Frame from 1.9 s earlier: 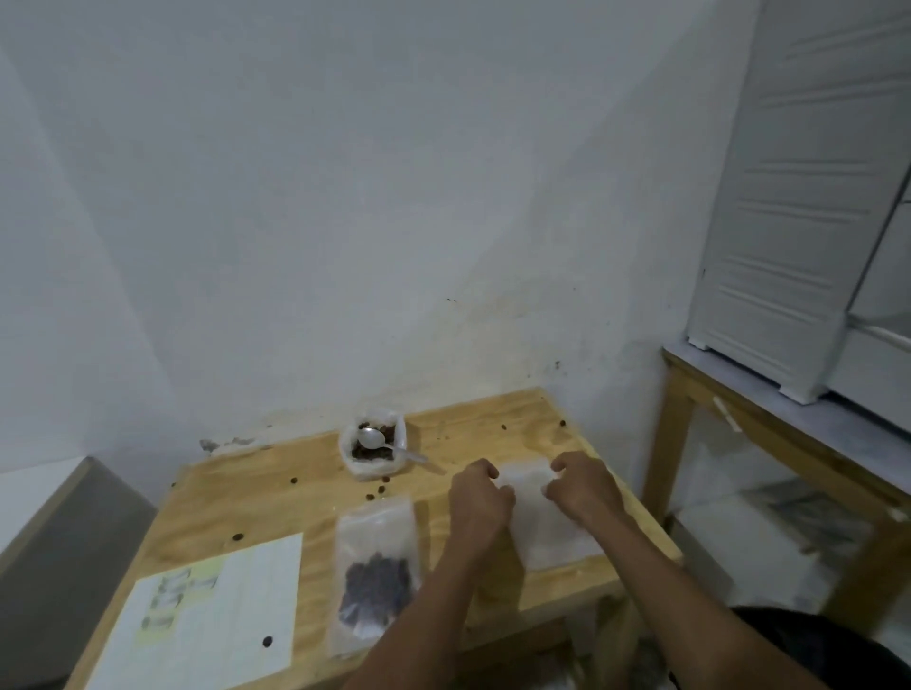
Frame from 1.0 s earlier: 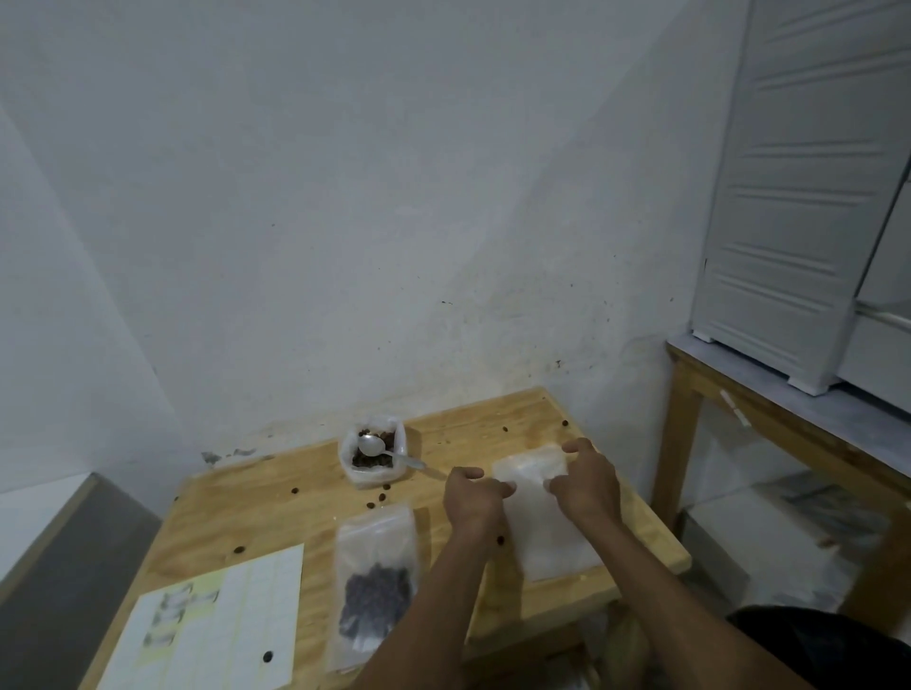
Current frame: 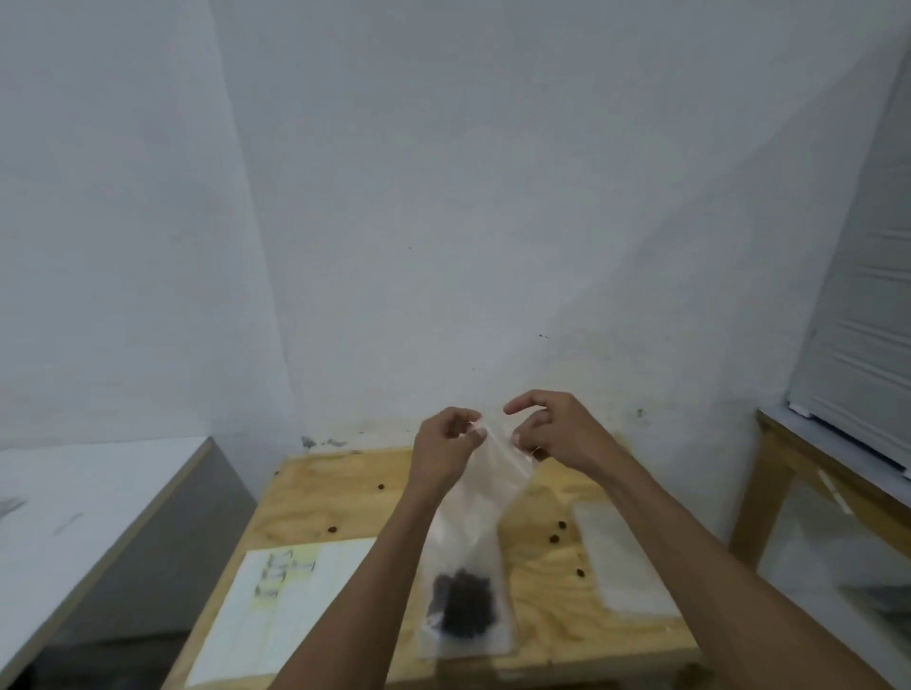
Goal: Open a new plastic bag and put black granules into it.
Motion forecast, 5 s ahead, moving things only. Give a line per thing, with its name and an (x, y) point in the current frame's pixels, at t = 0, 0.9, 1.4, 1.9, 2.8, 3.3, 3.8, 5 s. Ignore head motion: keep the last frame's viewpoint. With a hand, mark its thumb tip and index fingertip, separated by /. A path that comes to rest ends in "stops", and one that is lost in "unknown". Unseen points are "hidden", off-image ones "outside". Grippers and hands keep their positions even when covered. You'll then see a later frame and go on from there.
clear plastic zip bag: (481, 491) (459, 458) (448, 473) (449, 464) (399, 470) (409, 485) (427, 485) (425, 466)
metal spoon: hidden hidden hidden hidden (469, 464) (472, 462) (477, 468) (466, 443)
left hand: (484, 433)/(481, 422) (453, 434)/(462, 422) (444, 443)/(455, 425) (451, 439)/(454, 417) (432, 456)/(399, 406) (434, 453)/(417, 424) (454, 444)/(446, 427) (456, 469)/(423, 421)
right hand: (520, 442)/(509, 418) (479, 429)/(469, 429) (477, 431)/(459, 421) (474, 427)/(461, 408) (494, 455)/(485, 457) (493, 462)/(484, 458) (501, 467)/(491, 465) (491, 440)/(477, 441)

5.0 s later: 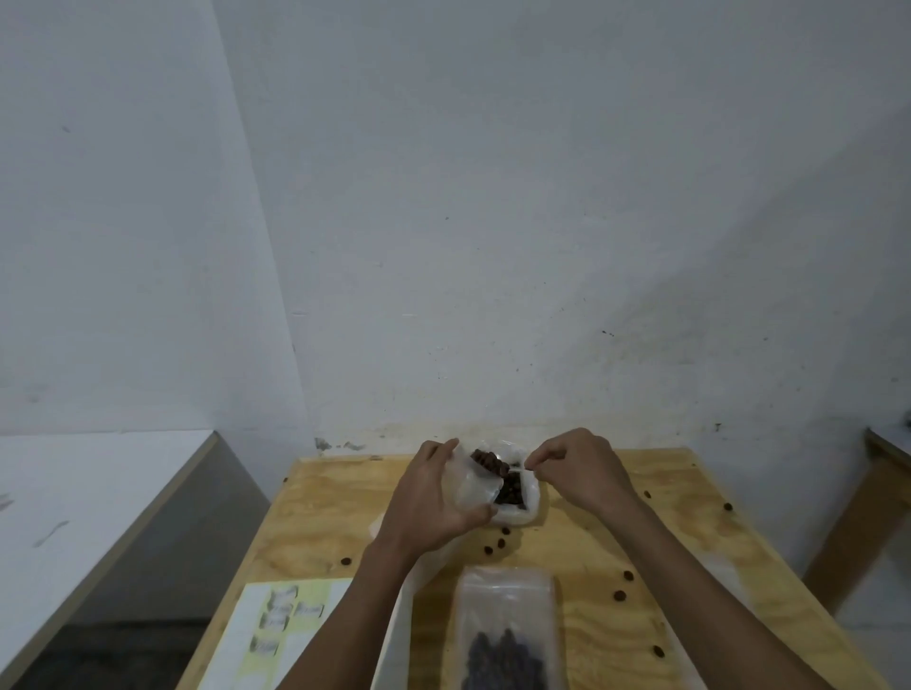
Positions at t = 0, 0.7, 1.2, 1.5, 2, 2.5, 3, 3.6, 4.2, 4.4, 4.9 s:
clear plastic zip bag: (458, 495) (455, 525) (457, 520) (466, 500) (457, 497) (463, 502) (453, 517) (466, 485) (437, 478) (448, 466) (488, 483)
metal spoon: (510, 467) (529, 474) (516, 486) (516, 464) (523, 449) (515, 503) (519, 481) (511, 442) (521, 510) stops
left hand: (498, 504)/(457, 435) (497, 488)/(464, 446) (495, 479)/(470, 447) (497, 507)/(459, 447) (492, 495)/(450, 441) (484, 446)/(482, 448) (496, 482)/(467, 442) (501, 485)/(456, 429) (467, 450)/(410, 403) (485, 448)/(427, 397) (462, 408)/(469, 376)
right hand: (543, 467)/(525, 468) (569, 484)/(552, 487) (540, 487)/(533, 497) (550, 468)/(534, 480) (555, 455)/(539, 450) (539, 495)/(535, 514) (541, 481)/(539, 493) (543, 449)/(526, 438) (493, 425)/(491, 434) (468, 430)/(478, 425) (501, 407)/(502, 405)

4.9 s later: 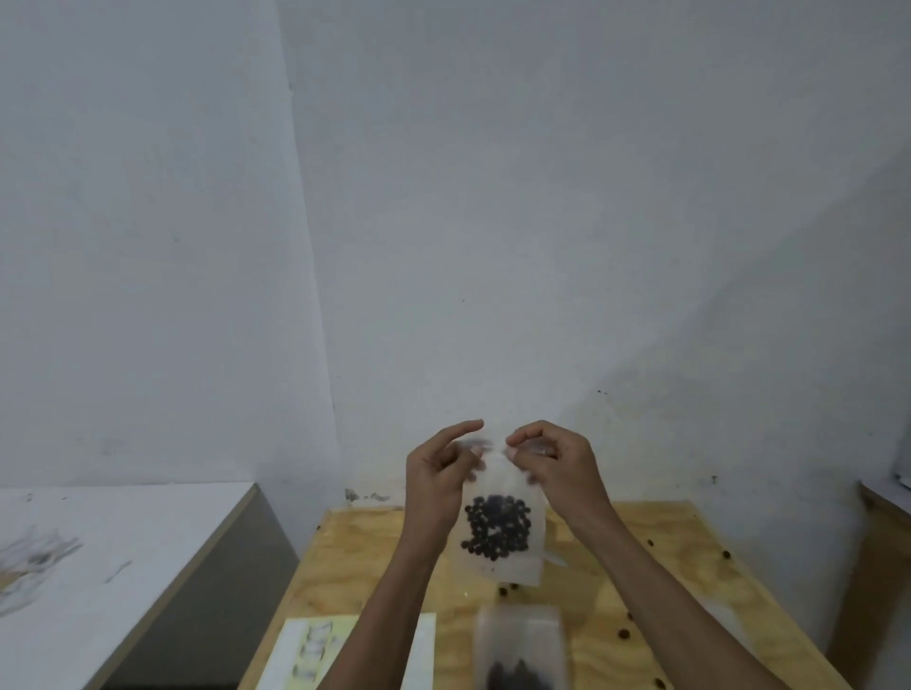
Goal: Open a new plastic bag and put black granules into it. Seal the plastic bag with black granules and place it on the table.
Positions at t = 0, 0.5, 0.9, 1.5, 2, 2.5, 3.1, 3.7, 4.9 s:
clear plastic zip bag: (500, 515) (515, 512) (508, 517) (498, 540) (510, 643) (521, 685) stops
clear plastic zip bag: (723, 626) (723, 626) (723, 626) (723, 626) (723, 626) (723, 626) (723, 626) (704, 644) (506, 532)
left hand: (477, 452)/(483, 426) (490, 453)/(506, 434) (498, 452)/(497, 442) (471, 478)/(484, 462) (483, 590)/(488, 571) (505, 613)/(498, 592) (662, 600)/(642, 590) (666, 597)/(659, 594) (506, 490)/(482, 501)
right hand: (508, 451)/(509, 449) (518, 443)/(518, 437) (507, 451)/(510, 442) (517, 474)/(501, 455) (521, 595)/(515, 572) (532, 636)/(534, 597) (721, 612)/(724, 601) (734, 606)/(739, 583) (504, 515)/(513, 478)

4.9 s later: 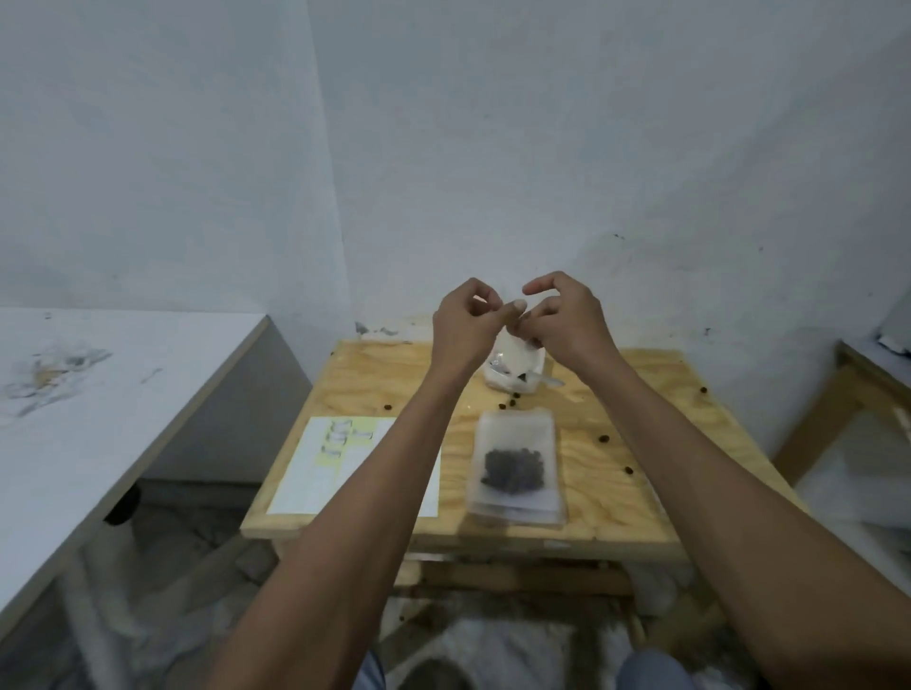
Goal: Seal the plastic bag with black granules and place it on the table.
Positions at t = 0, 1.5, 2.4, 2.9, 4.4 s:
clear plastic zip bag: (514, 349) (498, 370) (489, 368) (515, 333) (484, 355)
metal spoon: (545, 380) (545, 380) (545, 380) (545, 380) (522, 364)
left hand: (521, 305)/(495, 315) (494, 335)/(505, 316) (490, 320)/(504, 299) (514, 313)/(513, 295) (508, 339)/(493, 326)
right hand: (516, 328)/(528, 297) (525, 329)/(513, 313) (517, 315)/(506, 305) (540, 294)/(521, 280) (531, 369)/(532, 365)

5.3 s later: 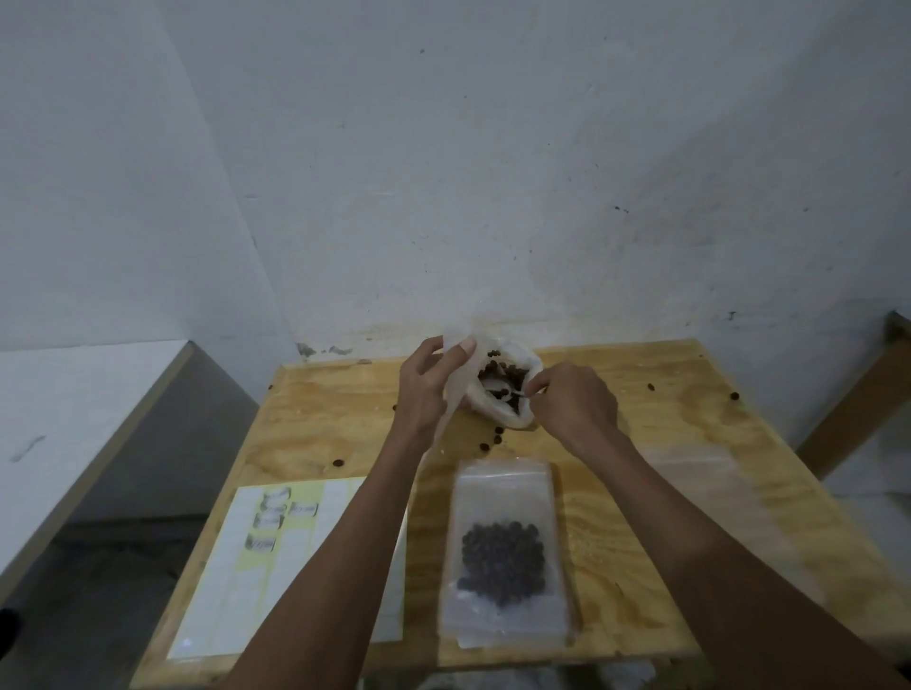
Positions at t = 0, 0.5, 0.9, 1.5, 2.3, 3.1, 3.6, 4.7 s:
clear plastic zip bag: (450, 396) (452, 397) (453, 393) (449, 407) (465, 408) (462, 398) (466, 390) (453, 394)
metal spoon: (515, 393) (516, 388) (515, 358) (531, 378) (528, 381) (526, 350) (513, 391) (519, 353)
left hand: (469, 352)/(469, 363) (487, 360)/(472, 346) (494, 406)/(456, 352) (488, 357)/(472, 344) (515, 396)/(484, 346) (503, 391)/(463, 340) (495, 338)/(481, 326) (497, 402)/(458, 348)
right hand: (546, 394)/(525, 394) (534, 388)/(535, 404) (540, 359)/(549, 378) (574, 395)/(554, 398) (538, 378)/(536, 388) (560, 346)/(541, 355) (532, 393)/(521, 406) (542, 356)/(541, 372)

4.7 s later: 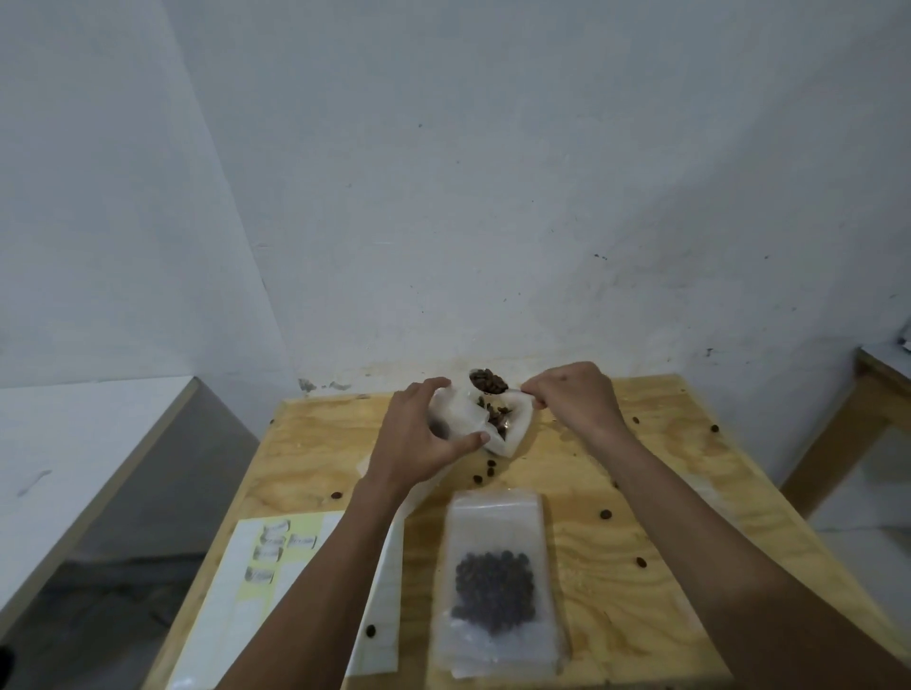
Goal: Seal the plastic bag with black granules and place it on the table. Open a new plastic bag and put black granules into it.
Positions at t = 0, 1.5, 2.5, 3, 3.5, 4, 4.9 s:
clear plastic zip bag: (447, 427) (476, 422) (462, 427) (480, 434) (464, 473) (489, 559) (472, 562)
metal spoon: (508, 388) (543, 453) stops
left hand: (488, 434)/(452, 383) (436, 368)/(440, 359) (429, 360)/(437, 342) (448, 372)/(453, 354) (455, 392)/(449, 387) (473, 516)/(463, 493) (615, 477)/(599, 464)
right hand: (530, 391)/(529, 406) (509, 355)/(497, 354) (494, 354)/(474, 332) (483, 363)/(482, 355) (480, 399)/(475, 385) (493, 516)/(497, 491) (643, 463)/(646, 457)

